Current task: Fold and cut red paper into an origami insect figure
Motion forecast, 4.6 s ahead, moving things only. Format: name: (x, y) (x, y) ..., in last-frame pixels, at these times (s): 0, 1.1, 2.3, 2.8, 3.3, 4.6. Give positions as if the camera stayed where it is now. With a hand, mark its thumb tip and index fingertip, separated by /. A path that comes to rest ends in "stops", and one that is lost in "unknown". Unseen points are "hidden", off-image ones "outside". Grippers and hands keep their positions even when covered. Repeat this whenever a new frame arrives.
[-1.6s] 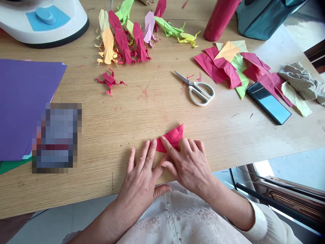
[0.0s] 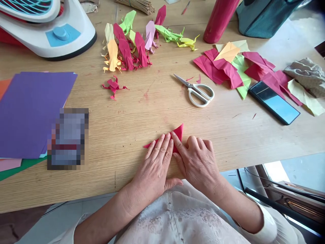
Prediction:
folded red origami paper: (171, 140) (171, 139) (172, 139) (164, 142) (170, 146) (175, 136)
left hand: (186, 181)/(172, 140) (186, 179)/(173, 141) (177, 166)/(173, 138) (160, 147)/(160, 145) (164, 150)/(158, 158) (170, 138)/(159, 147)
right hand: (175, 152)/(172, 133) (175, 155)/(175, 134) (179, 148)/(184, 148) (175, 150)/(175, 150) (175, 151)/(172, 155) (181, 129)/(180, 132)

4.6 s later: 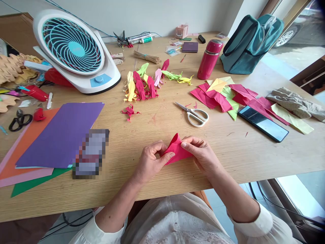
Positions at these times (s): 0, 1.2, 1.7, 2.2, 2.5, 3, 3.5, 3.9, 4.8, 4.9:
folded red origami paper: (177, 150) (181, 154) (180, 151) (181, 151) (182, 154) (175, 152) (178, 150) (177, 153) (181, 153) (179, 154)
left hand: (173, 152)/(164, 159) (179, 154)/(172, 160) (179, 150)/(170, 159) (178, 150)/(171, 159) (177, 152)/(169, 160) (176, 149)/(167, 157) (176, 149)/(167, 157) (178, 151)/(169, 158) (178, 152)/(169, 160) (178, 152)/(169, 160)
right hand: (181, 144)/(181, 147) (177, 152)/(184, 153) (178, 149)/(178, 151) (179, 147)/(175, 147) (188, 139)/(181, 138) (178, 152)/(177, 153) (183, 143)/(183, 146) (180, 151)/(184, 152) (182, 147)/(180, 148) (178, 153)/(178, 152)

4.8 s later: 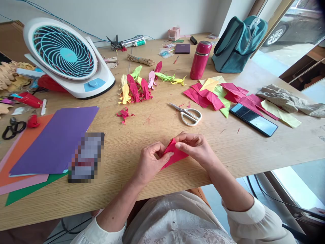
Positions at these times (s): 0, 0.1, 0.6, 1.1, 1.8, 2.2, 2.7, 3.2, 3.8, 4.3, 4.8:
left hand: (171, 152)/(163, 159) (172, 151)/(162, 160) (172, 155)/(163, 162) (173, 154)/(165, 160) (166, 156)/(167, 152) (155, 171)/(165, 160) (155, 181)/(164, 169) (156, 184)/(163, 170) (159, 189)/(162, 170) stops
right hand: (173, 146)/(173, 147) (170, 152)/(171, 152) (180, 138)/(181, 140) (182, 134)/(181, 139) (176, 141)/(183, 148) (176, 144)/(178, 142) (170, 173)/(162, 167) (167, 178)/(161, 165) (154, 195)/(152, 166) (153, 188)/(156, 159) (153, 183)/(160, 155)

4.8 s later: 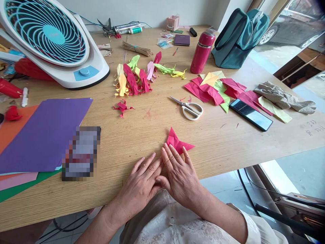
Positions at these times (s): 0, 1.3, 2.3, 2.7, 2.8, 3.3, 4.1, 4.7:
folded red origami paper: (175, 144) (179, 143) (178, 143) (178, 143) (178, 143) (178, 143) (179, 139) (180, 143)
left hand: (162, 183)/(165, 164) (174, 186)/(172, 154) (173, 184)/(172, 155) (173, 183)/(172, 155) (174, 183)/(173, 154) (173, 182)/(171, 154) (185, 169)/(183, 143) (187, 162)/(182, 144)
right hand: (156, 177)/(163, 149) (171, 161)/(171, 140) (167, 162)/(169, 142) (169, 163)/(169, 142) (169, 163)/(170, 142) (172, 163)/(170, 143) (185, 162)/(177, 138) (188, 148)/(179, 138)

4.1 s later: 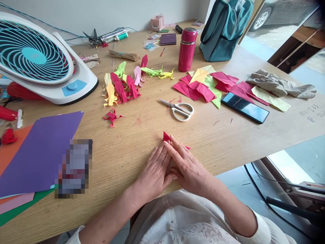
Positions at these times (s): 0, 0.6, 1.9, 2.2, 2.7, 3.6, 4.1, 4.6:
folded red origami paper: (171, 144) (172, 147) stops
left hand: (179, 175)/(175, 147) (179, 168)/(174, 148) (177, 162)/(174, 145) (177, 162)/(173, 145) (176, 161)/(175, 147) (175, 161)/(175, 146) (175, 161)/(175, 146) (183, 174)/(175, 146)
right hand: (179, 167)/(166, 143) (180, 152)/(171, 142) (171, 131)/(166, 137) (171, 132)/(168, 137) (171, 134)/(172, 137) (169, 134)/(169, 135) (169, 132)/(167, 133) (179, 138)/(177, 140)

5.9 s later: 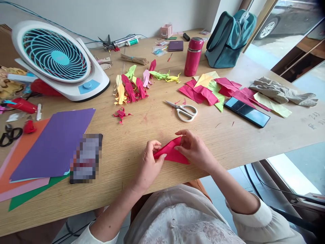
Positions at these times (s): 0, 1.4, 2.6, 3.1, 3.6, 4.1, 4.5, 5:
folded red origami paper: (172, 151) (158, 110) (158, 119) (159, 123) (161, 124) (162, 126) (161, 124) (162, 122)
left hand: (162, 154)/(161, 146) (163, 121)/(159, 127) (153, 119)/(154, 119) (156, 126)/(162, 117) (161, 131)/(169, 122) (162, 132)/(170, 125) stops
right hand: (176, 147)/(176, 136) (155, 132)/(161, 139) (158, 133)/(160, 138) (180, 112)/(179, 107) (171, 126)/(168, 125) (171, 128)/(169, 129) (169, 129)/(168, 129) (169, 130)/(169, 131)

